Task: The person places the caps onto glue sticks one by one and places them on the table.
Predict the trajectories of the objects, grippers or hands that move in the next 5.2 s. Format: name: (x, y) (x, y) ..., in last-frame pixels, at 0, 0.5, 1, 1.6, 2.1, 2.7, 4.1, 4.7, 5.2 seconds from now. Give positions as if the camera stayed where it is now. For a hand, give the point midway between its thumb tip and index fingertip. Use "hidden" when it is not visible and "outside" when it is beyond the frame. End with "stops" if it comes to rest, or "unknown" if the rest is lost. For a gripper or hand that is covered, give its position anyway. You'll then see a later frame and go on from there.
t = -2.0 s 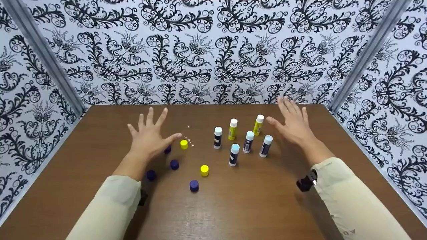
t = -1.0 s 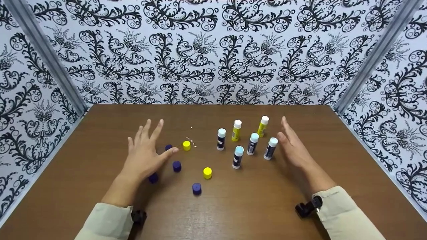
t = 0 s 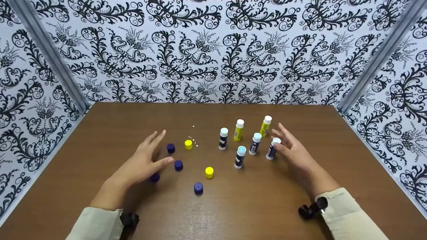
dark blue cap: (155, 177) (155, 177) (155, 177) (155, 176) (155, 176) (155, 176) (161, 173) (169, 167) (180, 159)
left hand: (171, 146) (168, 155) (165, 161) (164, 178) (162, 181) (161, 181) (164, 175) (172, 170) (183, 161)
right hand: (278, 135) (274, 139) (273, 143) (270, 148) (271, 149) (271, 149) (271, 148) (271, 147) (273, 145)

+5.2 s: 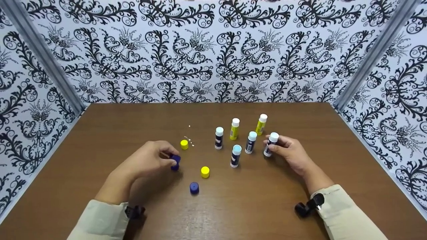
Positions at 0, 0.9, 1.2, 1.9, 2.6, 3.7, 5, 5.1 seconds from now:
dark blue glue stick: (271, 145) (273, 142) (274, 140) (269, 142) (265, 143) (252, 151) (242, 164) (241, 165)
dark blue cap: (175, 159) (193, 149) (194, 146) (197, 146) (201, 148) (212, 154) (220, 161) (221, 162)
left hand: (178, 161) (197, 152) (199, 149) (202, 150) (205, 153) (214, 160) (221, 166) (221, 167)
right hand: (269, 143) (270, 140) (271, 139) (266, 143) (263, 145) (249, 155) (237, 168) (237, 169)

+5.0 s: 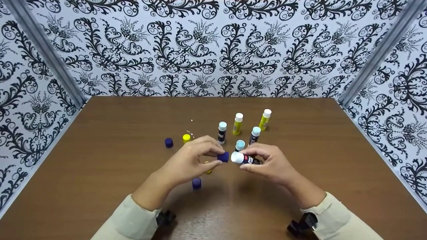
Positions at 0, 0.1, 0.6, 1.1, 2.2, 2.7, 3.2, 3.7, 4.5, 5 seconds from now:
dark blue glue stick: (246, 159) (245, 160) (243, 163) (243, 164) (242, 166) (243, 166) (243, 166) (244, 166) (245, 157) (254, 139)
dark blue cap: (223, 157) (224, 158) (226, 161) (227, 162) (229, 165) (231, 166) (231, 165) (231, 165) (231, 156) (239, 134)
left hand: (225, 162) (225, 163) (227, 166) (227, 167) (231, 170) (232, 170) (234, 168) (234, 169) (232, 161) (227, 155)
right hand: (241, 164) (240, 165) (238, 168) (238, 169) (236, 170) (236, 171) (236, 171) (237, 171) (239, 161) (248, 143)

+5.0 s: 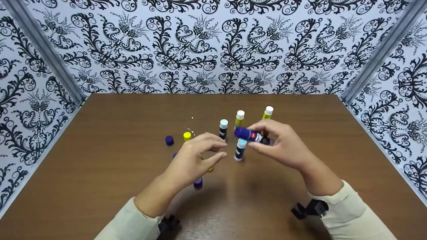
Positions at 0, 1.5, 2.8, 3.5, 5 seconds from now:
dark blue glue stick: (256, 137) (281, 111) (291, 112) (288, 115) (287, 118)
dark blue cap: (241, 133) (281, 98) (295, 102) (291, 106) (291, 109)
left hand: (229, 154) (213, 154) (191, 142) (189, 146) (187, 158)
right hand: (249, 142) (279, 107) (292, 110) (289, 113) (288, 117)

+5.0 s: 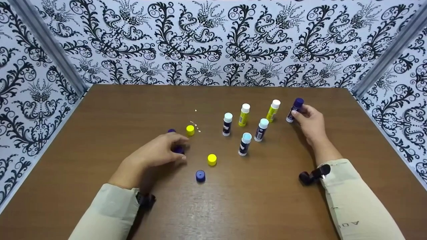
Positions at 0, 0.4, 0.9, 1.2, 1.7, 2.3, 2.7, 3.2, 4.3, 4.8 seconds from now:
right hand: (296, 111) (296, 112) (295, 112) (295, 112) (295, 113) (294, 113) (295, 111) (298, 109) (304, 108) (306, 108)

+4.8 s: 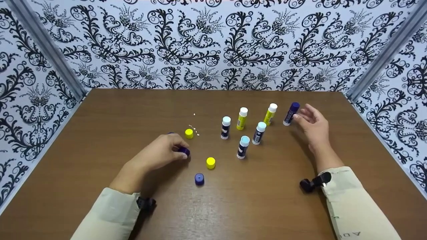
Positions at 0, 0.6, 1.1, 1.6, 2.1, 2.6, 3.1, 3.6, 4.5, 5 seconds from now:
dark blue cap: (184, 153) (186, 150) (187, 149) (190, 148) (190, 148) (190, 148) (191, 148) (193, 150) stops
right hand: (302, 112) (303, 110) (303, 109) (301, 109) (294, 109) (288, 110) (282, 112) (280, 114) (271, 119) (265, 124)

